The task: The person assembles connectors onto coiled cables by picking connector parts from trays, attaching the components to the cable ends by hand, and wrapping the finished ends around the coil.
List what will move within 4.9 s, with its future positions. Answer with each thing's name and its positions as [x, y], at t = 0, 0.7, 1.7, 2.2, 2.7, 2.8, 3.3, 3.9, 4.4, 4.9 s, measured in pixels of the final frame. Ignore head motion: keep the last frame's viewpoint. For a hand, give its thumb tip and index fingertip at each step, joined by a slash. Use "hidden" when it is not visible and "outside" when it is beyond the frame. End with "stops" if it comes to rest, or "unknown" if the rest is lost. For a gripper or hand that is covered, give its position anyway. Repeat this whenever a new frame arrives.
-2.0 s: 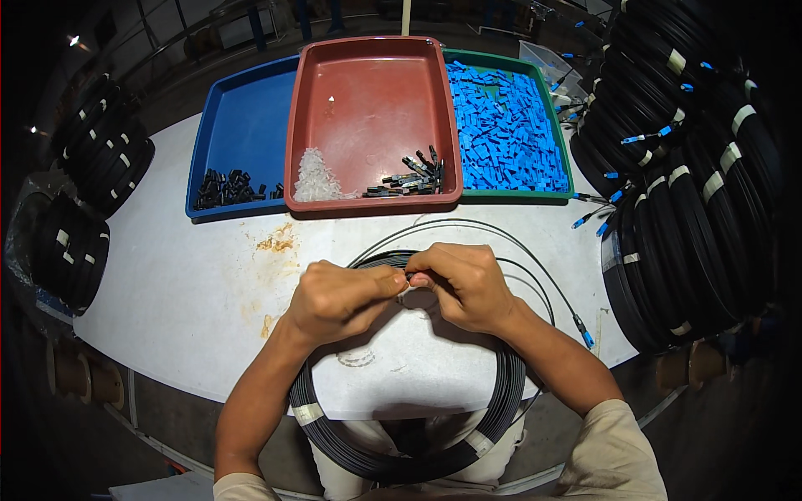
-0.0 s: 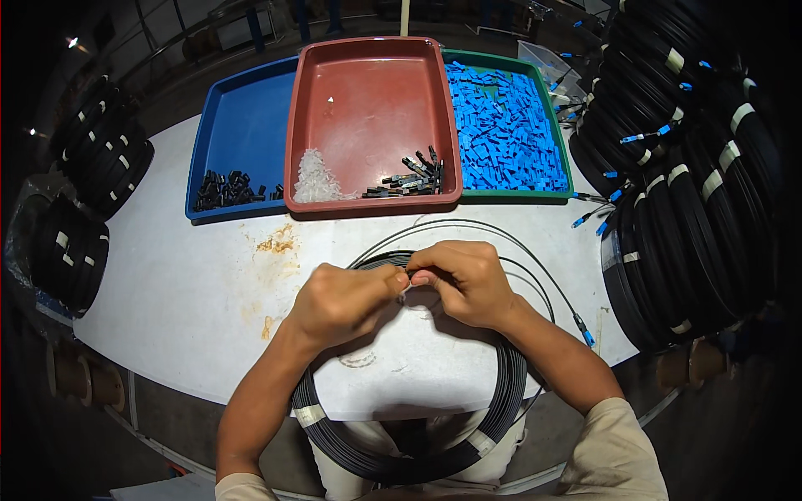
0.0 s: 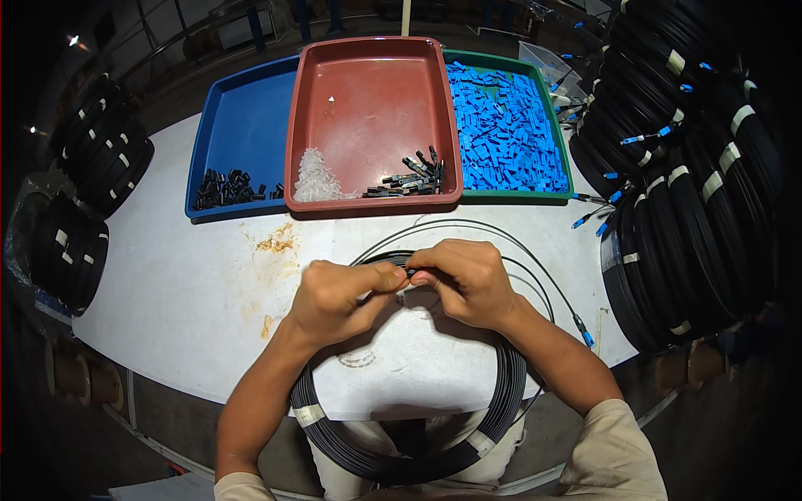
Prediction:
left hand: [396, 286]/[397, 277] [396, 289]/[397, 281] [390, 296]/[401, 295] [396, 295]/[402, 288] [400, 293]/[398, 282] [398, 297]/[398, 290] [391, 280]/[392, 246] [388, 277]/[364, 219] [388, 285]/[367, 223] [385, 277]/[373, 213]
right hand: [420, 285]/[414, 266] [422, 284]/[417, 267] [416, 286]/[410, 277] [429, 288]/[414, 274] [423, 289]/[416, 275] [422, 289]/[413, 276] [420, 270]/[422, 260] [425, 265]/[427, 257] stops

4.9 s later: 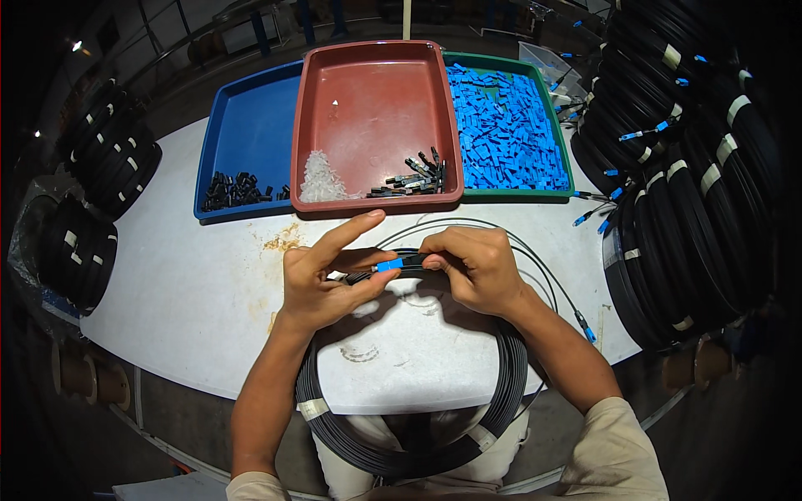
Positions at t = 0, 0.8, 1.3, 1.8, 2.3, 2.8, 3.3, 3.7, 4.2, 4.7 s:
coiled black cable with blue connectors: [411, 363] [415, 363] [410, 364] [414, 364] [410, 362] [410, 369] [422, 352] [421, 361] [421, 408] [411, 370]
left hand: [390, 273]/[376, 211] [391, 278]/[386, 219] [396, 275]/[393, 249] [404, 276]/[403, 254] [406, 456]/[414, 394] [429, 451]/[456, 440] [466, 468]/[453, 434] [463, 458]/[493, 441] [402, 440]/[307, 319] [326, 385]/[295, 353]
right hand: [425, 260]/[427, 253] [421, 264]/[425, 256] [423, 262]/[427, 256] [421, 266]/[425, 256] [454, 245]/[427, 219] [471, 248]/[445, 222] [553, 297]/[558, 280] [579, 307]/[582, 293] [582, 348]/[593, 319] [549, 318]/[574, 294]

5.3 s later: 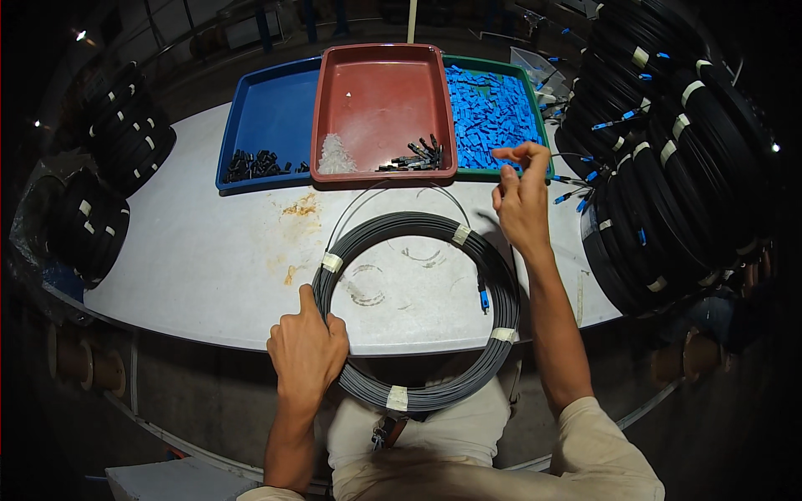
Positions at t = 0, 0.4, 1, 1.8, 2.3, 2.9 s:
left hand: [332, 318]/[312, 302] [361, 290]/[337, 248] [360, 256]/[360, 213] [348, 252]/[352, 219] [347, 254]/[349, 219] [341, 213]/[355, 199]
right hand: [511, 170]/[515, 156] [445, 216]/[429, 202] [454, 207]/[465, 206] [494, 176]/[494, 177] [513, 209]/[509, 207] [505, 267]/[499, 254]

